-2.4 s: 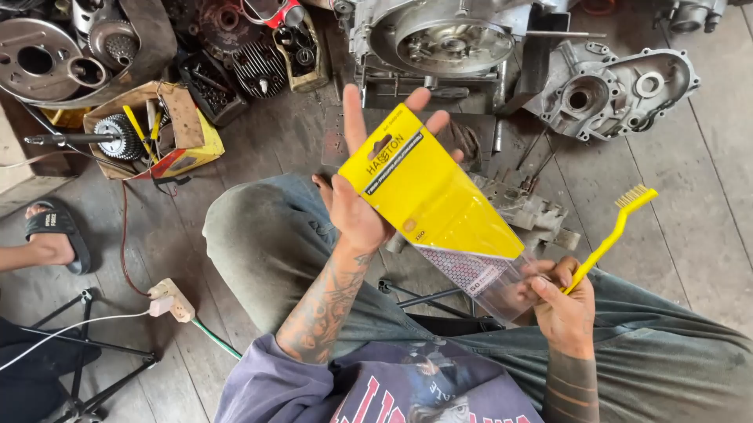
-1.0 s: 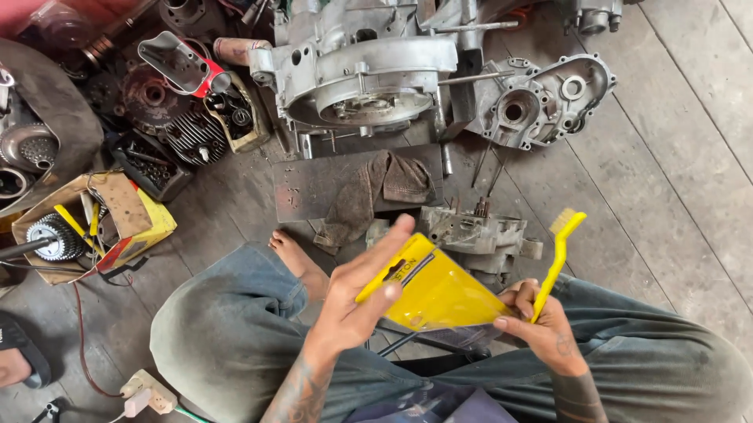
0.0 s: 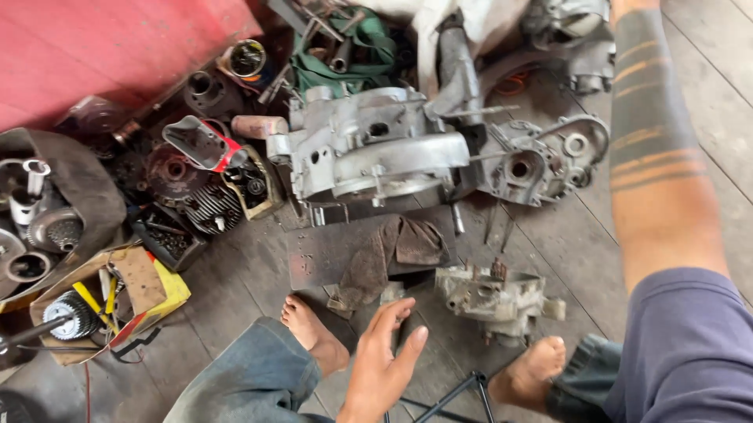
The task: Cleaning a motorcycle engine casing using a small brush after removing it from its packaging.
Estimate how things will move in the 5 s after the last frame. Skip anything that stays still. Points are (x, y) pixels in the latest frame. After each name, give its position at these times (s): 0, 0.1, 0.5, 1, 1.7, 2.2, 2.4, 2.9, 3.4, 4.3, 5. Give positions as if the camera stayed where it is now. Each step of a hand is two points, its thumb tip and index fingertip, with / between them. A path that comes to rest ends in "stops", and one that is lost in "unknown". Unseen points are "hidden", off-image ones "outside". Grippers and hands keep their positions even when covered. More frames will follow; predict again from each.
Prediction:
small yellow wire brush: (712, 347) (726, 343) outside (648, 379) (517, 348) (500, 331) (566, 320) (518, 335) (565, 315) (530, 325) (543, 318)
left hand: (422, 333)/(413, 307) (426, 346)/(417, 314) (492, 408)/(497, 372) (440, 414)/(441, 366) (424, 361)/(426, 323) (427, 398)/(427, 358) (427, 394)/(428, 356) (432, 399)/(433, 360) (431, 399)/(430, 361) stops

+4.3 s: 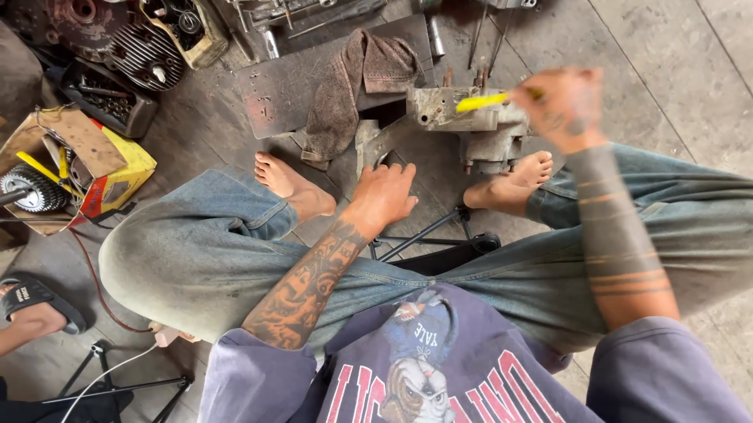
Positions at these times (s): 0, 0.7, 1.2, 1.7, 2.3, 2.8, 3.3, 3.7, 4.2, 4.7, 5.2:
small yellow wire brush: (508, 98) (523, 85) (508, 100) (540, 83) (536, 102) (487, 106) (478, 95) (515, 90) (519, 95) (524, 82) (495, 108)
right hand: (508, 93)/(517, 93) (515, 87)/(526, 83) (508, 95)/(520, 88) (550, 71)/(546, 84) (536, 94)/(522, 110) (478, 109)/(500, 105) (475, 103)/(495, 97) (509, 97)/(525, 97) (503, 98)/(524, 91) (502, 90)/(520, 82) (490, 108)/(506, 100)

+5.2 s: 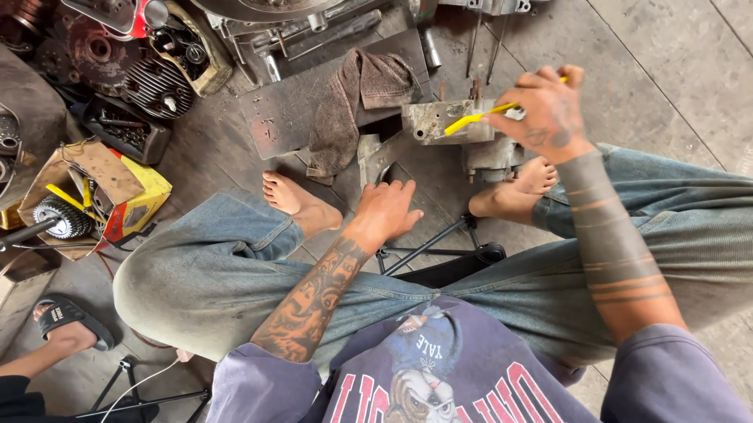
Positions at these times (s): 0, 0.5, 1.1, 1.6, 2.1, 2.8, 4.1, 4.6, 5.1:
small yellow wire brush: (497, 110) (545, 82) (550, 79) (517, 96) (516, 99) (487, 123) (483, 117) (463, 132) (466, 125)
left hand: (417, 212)/(406, 189) (416, 210)/(405, 186) (415, 211)/(405, 186) (414, 210)/(404, 188) (414, 211)/(405, 186) (401, 168)/(395, 114) stops
right hand: (491, 111)/(506, 102) (522, 94)/(537, 85) (520, 86)/(541, 78) (503, 101)/(519, 91) (512, 92)/(532, 87) (487, 125)/(499, 116) (472, 125)/(483, 115) (466, 129)/(468, 120) (475, 121)/(475, 111)

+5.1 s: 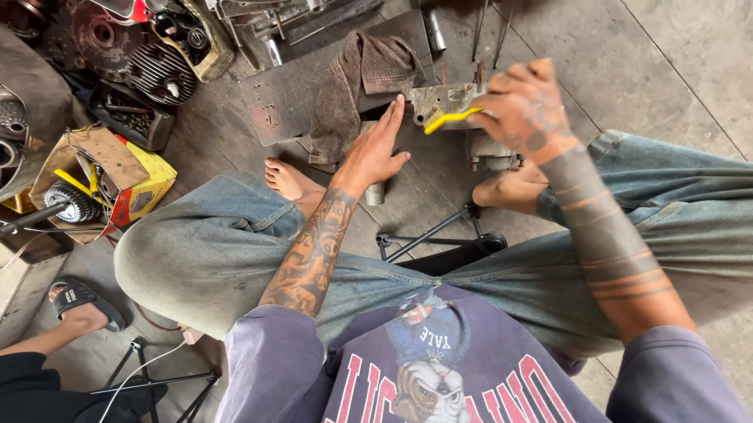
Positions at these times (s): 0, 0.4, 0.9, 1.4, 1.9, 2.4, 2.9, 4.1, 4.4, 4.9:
small yellow wire brush: (473, 112) (500, 91) (461, 117) (454, 119) (448, 114) (459, 129) (453, 117) (467, 107) (483, 68) (455, 85)
right hand: (482, 108)/(483, 96) (497, 100)/(498, 92) (476, 143)/(467, 110) (464, 150)/(457, 115) (462, 145)/(452, 111) (466, 153)/(458, 123) (464, 146)/(457, 114) (481, 123)/(467, 97) (505, 64)/(486, 62) (473, 71)/(474, 77)

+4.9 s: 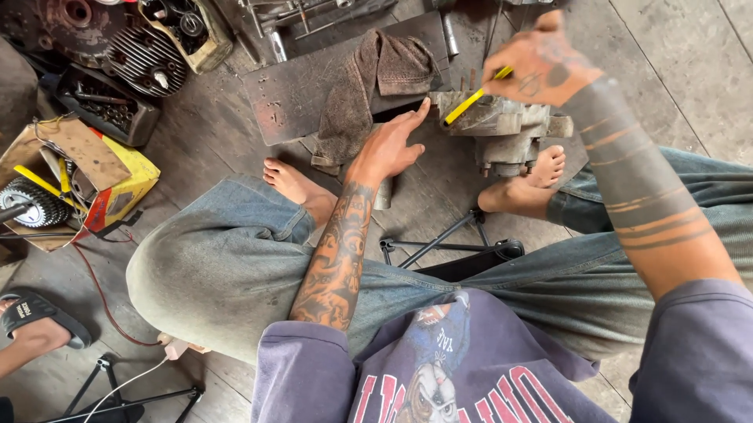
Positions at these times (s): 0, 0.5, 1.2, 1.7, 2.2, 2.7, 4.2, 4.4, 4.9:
small yellow wire brush: (480, 93) (471, 103) (489, 75) (471, 102) (469, 100) (486, 59) (473, 103) (475, 91) (476, 94)
right hand: (499, 81)/(500, 87) (488, 83)/(488, 88) (496, 75)/(497, 70) (484, 86)/(488, 89) (484, 84)/(486, 79) (494, 66)/(499, 63) (486, 87)/(490, 92) (490, 71)/(493, 79) (495, 78)/(496, 81)

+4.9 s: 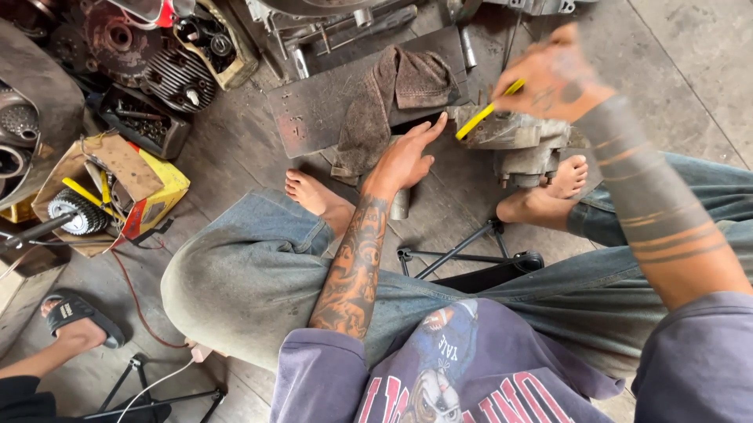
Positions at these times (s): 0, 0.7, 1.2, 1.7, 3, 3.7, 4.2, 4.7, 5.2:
small yellow wire brush: (491, 108) (493, 104) (490, 103) (493, 104) (489, 117) (513, 115) (576, 101) (559, 114) (533, 122)
right hand: (509, 92)/(511, 96) (506, 91)/(508, 95) (504, 93)/(506, 96) (504, 95)/(508, 99) (507, 99)/(507, 101) (527, 104)/(530, 101) (570, 109)/(576, 98) (562, 114)/(566, 114) (534, 125)/(541, 117)

